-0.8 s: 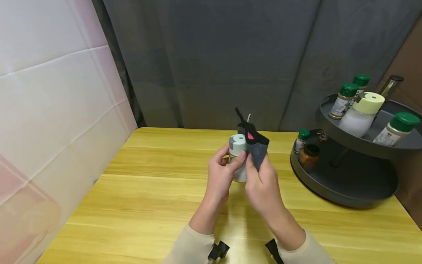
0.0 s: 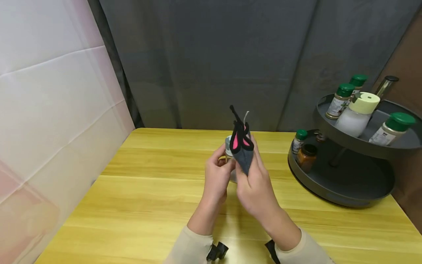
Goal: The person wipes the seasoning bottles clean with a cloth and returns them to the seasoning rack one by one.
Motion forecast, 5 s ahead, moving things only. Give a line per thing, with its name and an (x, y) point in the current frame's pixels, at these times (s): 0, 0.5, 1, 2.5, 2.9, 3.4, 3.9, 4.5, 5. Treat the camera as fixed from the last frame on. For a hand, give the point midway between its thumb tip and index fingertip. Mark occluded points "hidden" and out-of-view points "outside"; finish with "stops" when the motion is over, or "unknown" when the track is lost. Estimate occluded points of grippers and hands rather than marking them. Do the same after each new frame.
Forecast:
glass salt shaker with pale mint cap: (230, 153) (234, 155) (234, 156) (233, 155) (241, 159) (234, 155) (231, 153) (228, 152) (227, 145)
dark gray cloth with pink lining: (242, 148) (249, 148) (252, 153) (250, 152) (259, 149) (249, 158) (247, 159) (244, 157) (241, 156)
left hand: (227, 148) (228, 148) (227, 146) (230, 146) (234, 148) (227, 144) (223, 141) stops
right hand: (232, 146) (233, 149) (236, 156) (235, 154) (240, 150) (234, 158) (231, 160) (229, 156) (229, 155)

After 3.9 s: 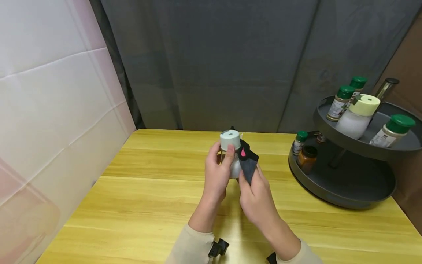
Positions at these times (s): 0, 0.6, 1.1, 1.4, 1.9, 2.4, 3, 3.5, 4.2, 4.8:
glass salt shaker with pale mint cap: (231, 154) (228, 153) (228, 146) (233, 154) (232, 155) (231, 148) (229, 147) (237, 155) (238, 155) (234, 155)
dark gray cloth with pink lining: (247, 160) (245, 158) (241, 157) (249, 153) (248, 162) (245, 158) (243, 152) (252, 149) (253, 151) (249, 153)
left hand: (224, 142) (221, 141) (223, 140) (226, 143) (224, 144) (227, 145) (227, 147) (232, 148) (235, 148) (229, 147)
right hand: (232, 161) (230, 157) (229, 156) (234, 153) (232, 163) (232, 157) (232, 151) (236, 150) (240, 153) (235, 155)

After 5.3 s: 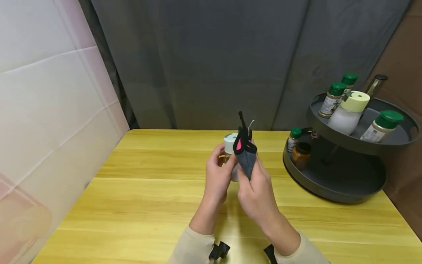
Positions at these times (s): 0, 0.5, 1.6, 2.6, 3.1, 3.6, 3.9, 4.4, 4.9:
dark gray cloth with pink lining: (245, 153) (247, 177) (251, 150) (253, 157) (250, 158) (248, 164) (248, 150) (250, 149) (248, 153)
left hand: (227, 146) (217, 143) (231, 151) (226, 150) (226, 146) (223, 146) (226, 147) (225, 146) (222, 143)
right hand: (232, 154) (238, 165) (236, 150) (236, 149) (234, 154) (232, 157) (232, 150) stops

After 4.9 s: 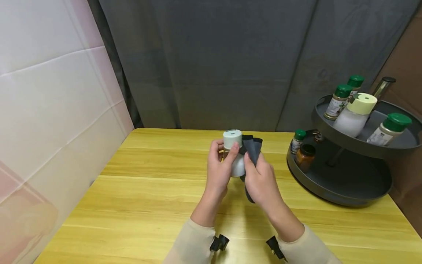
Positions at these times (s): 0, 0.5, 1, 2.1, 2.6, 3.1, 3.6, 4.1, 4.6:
glass salt shaker with pale mint cap: (235, 153) (236, 151) (234, 146) (235, 146) (235, 140) (236, 145) (232, 145) (228, 142) (228, 142)
dark gray cloth with pink lining: (252, 154) (251, 164) (250, 160) (252, 150) (251, 172) (262, 165) (255, 171) stops
left hand: (226, 143) (227, 141) (226, 137) (226, 134) (228, 132) (228, 137) (224, 136) (220, 134) (221, 135)
right hand: (236, 151) (238, 155) (235, 153) (236, 149) (251, 151) (268, 147) (259, 148) (258, 146) (253, 147)

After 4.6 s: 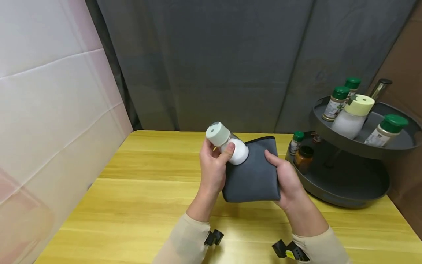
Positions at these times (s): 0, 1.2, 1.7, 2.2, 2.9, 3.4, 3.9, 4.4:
dark gray cloth with pink lining: (253, 171) (255, 162) (254, 164) (251, 165) (254, 159) stops
right hand: (252, 148) (252, 143) (249, 145) (250, 144) (254, 141) (254, 138) unknown

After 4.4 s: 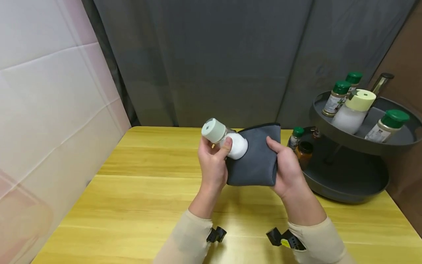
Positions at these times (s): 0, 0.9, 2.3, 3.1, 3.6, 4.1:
dark gray cloth with pink lining: (254, 155) (251, 162) hidden (250, 164) (252, 163) (248, 163)
right hand: (255, 136) (246, 140) unknown

